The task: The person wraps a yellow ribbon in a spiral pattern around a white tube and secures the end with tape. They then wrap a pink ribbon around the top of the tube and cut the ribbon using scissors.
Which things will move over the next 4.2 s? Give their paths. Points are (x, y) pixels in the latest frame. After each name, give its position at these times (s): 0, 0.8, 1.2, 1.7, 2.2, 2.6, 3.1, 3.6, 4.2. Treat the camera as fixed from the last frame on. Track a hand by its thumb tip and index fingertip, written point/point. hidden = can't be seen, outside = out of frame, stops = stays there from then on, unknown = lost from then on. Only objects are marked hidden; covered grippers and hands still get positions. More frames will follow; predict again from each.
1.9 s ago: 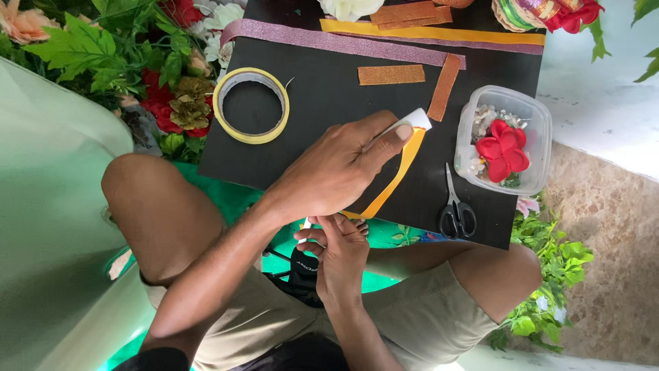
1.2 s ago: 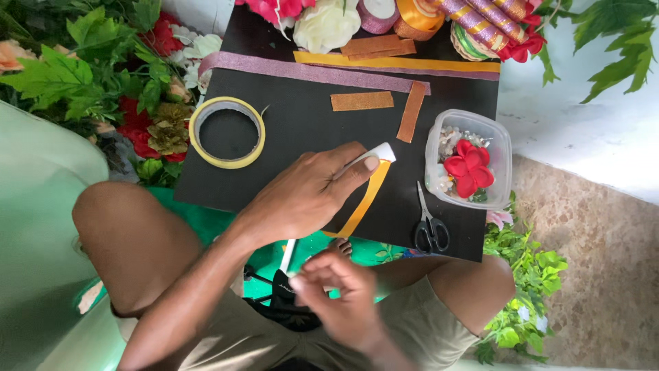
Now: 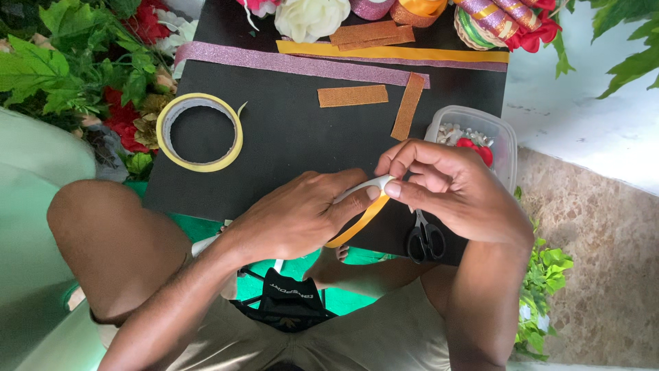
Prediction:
white tube: (355, 190) (355, 190) (354, 191) (354, 187) (359, 190) (360, 188) (358, 185) (341, 206) (332, 203)
yellow satin ribbon: (364, 221) (364, 220) (364, 220) (365, 218) (372, 214) (372, 215) (374, 218) (381, 199) (394, 198)
small piece of masking tape: (386, 182) (386, 180) (387, 180) (387, 176) (391, 178) (392, 176) (392, 170) (385, 145) (381, 138)
left hand: (381, 188)/(368, 214) (380, 186)/(356, 219) (382, 187)/(358, 219) (378, 186)/(356, 214) (375, 193)/(359, 196) (377, 191)/(360, 198) (379, 182)/(376, 199) (370, 150)/(375, 196) (367, 132)/(366, 190)
right hand: (391, 191)/(398, 187) (388, 192)/(395, 186) (389, 194)/(395, 184) (387, 190)/(383, 169) (389, 179)/(380, 170) (397, 174)/(380, 164) (390, 179)/(383, 159) (380, 183)/(380, 173) (377, 169)/(377, 177)

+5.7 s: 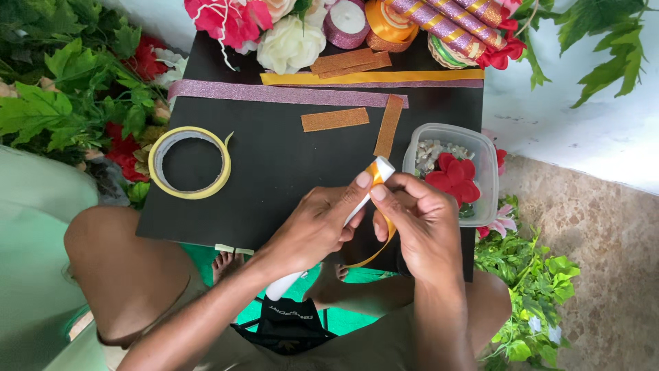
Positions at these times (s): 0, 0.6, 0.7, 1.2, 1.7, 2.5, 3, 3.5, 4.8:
white tube: (340, 218) (335, 225) (335, 225) (334, 228) (337, 234) (338, 225) (339, 228) (339, 231) (342, 221)
small piece of masking tape: hidden hidden hidden hidden hidden hidden hidden (389, 161) (390, 147)
left hand: (368, 174)/(359, 232) (358, 165)/(350, 221) (359, 164)/(353, 221) (360, 163)/(350, 224) (369, 164)/(370, 230) (360, 161)/(351, 223) (359, 162)/(351, 223) (358, 168)/(347, 228) (361, 161)/(354, 222)
right hand: (376, 190)/(369, 191) (371, 191)/(364, 202) (372, 192)/(366, 201) (373, 195)/(370, 203) (378, 194)/(368, 193) (375, 192)/(372, 202) (378, 193)/(375, 206) (373, 197)/(366, 202) (378, 191)/(371, 202)

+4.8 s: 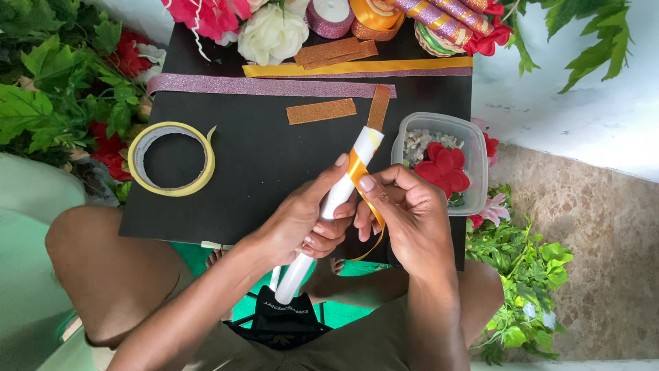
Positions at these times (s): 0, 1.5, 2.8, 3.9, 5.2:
white tube: (327, 213) (325, 221) (328, 205) (341, 209) (330, 204)
left hand: (344, 151)/(341, 214) (344, 160)/(331, 221) (342, 148)/(334, 214) (353, 158)/(358, 224) (346, 150)/(334, 215)

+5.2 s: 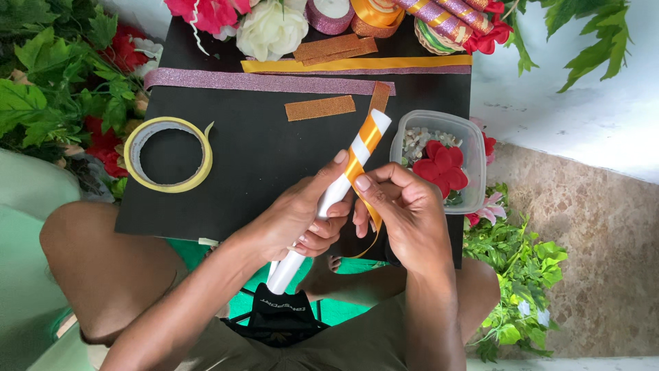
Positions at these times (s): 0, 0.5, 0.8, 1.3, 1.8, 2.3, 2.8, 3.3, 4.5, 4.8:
white tube: (329, 201) (331, 208) (336, 208) (340, 201) (335, 196) (334, 200) (336, 201) (344, 192) (339, 193) (338, 196)
yellow satin ribbon: (369, 206) (373, 211) (377, 211) (370, 205) (367, 202) (370, 205) (370, 208) (371, 201) (355, 174) (356, 176)
left hand: (345, 147)/(333, 212) (345, 154)/(330, 218) (355, 155)/(354, 226) (353, 163)/(345, 219) (346, 151)/(340, 210) (346, 153)/(340, 211) (345, 149)/(338, 213) (350, 161)/(344, 213) (347, 150)/(338, 214) (347, 153)/(336, 218)
right hand: (358, 183)/(352, 192) (360, 189)/(354, 187) (362, 189)/(354, 193) (360, 182)/(352, 184) (359, 181)/(353, 192) (359, 184)/(352, 194) (356, 183)/(346, 188) (363, 177)/(354, 178) (357, 185)/(355, 194) (356, 187)/(349, 192)

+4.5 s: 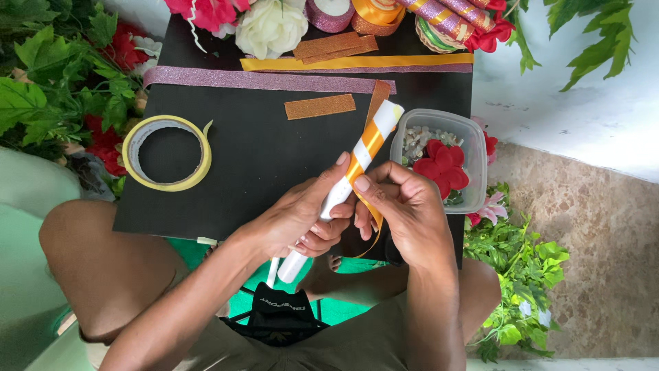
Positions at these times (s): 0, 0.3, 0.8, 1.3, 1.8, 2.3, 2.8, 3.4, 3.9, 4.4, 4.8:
white tube: (339, 193) (338, 195) (348, 187) (338, 179) (338, 185) (340, 188) (354, 177) (346, 177) (349, 180) (355, 177) (351, 169)
yellow satin ribbon: (355, 173) (355, 175) (364, 165) (352, 166) (350, 166) (351, 172) (362, 159) (356, 165) (356, 172) (361, 168) (356, 161)
small piece of masking tape: (396, 111) (397, 117) (405, 115) (382, 94) (387, 101) (393, 107) hidden hidden hidden hidden hidden
left hand: (346, 148)/(337, 214) (347, 152)/(336, 217) (349, 163)/(344, 214) (340, 145)/(337, 208) (338, 140)/(335, 208) (338, 141)/(334, 216) (355, 162)/(345, 211) (348, 151)/(339, 210) (351, 154)/(334, 215) (357, 156)/(353, 215) (347, 158)/(339, 207)
right hand: (357, 184)/(355, 193) (356, 186)/(349, 191) (360, 178)/(352, 179) (354, 177)/(347, 187) (353, 181)/(349, 193) (355, 186)/(347, 192) (363, 175)/(353, 177) (359, 179)/(353, 190) (358, 185)/(353, 195) (361, 180)/(352, 184) (357, 178)/(351, 183)

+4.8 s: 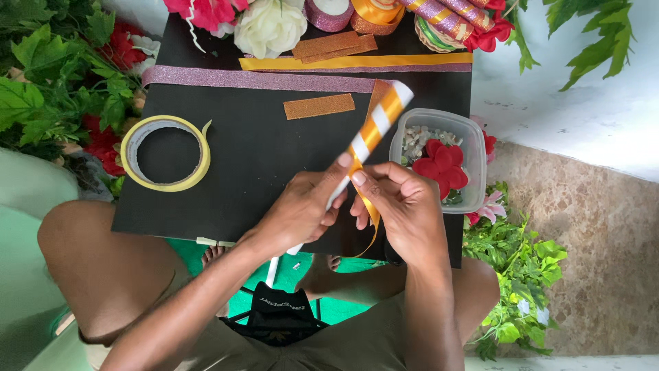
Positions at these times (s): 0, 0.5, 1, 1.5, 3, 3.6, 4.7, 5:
white tube: (350, 169) (345, 166) (347, 171) (352, 174) (351, 162) (355, 167) (354, 145) (354, 148)
small piece of masking tape: hidden hidden hidden hidden hidden (417, 85) (408, 63) (407, 63)

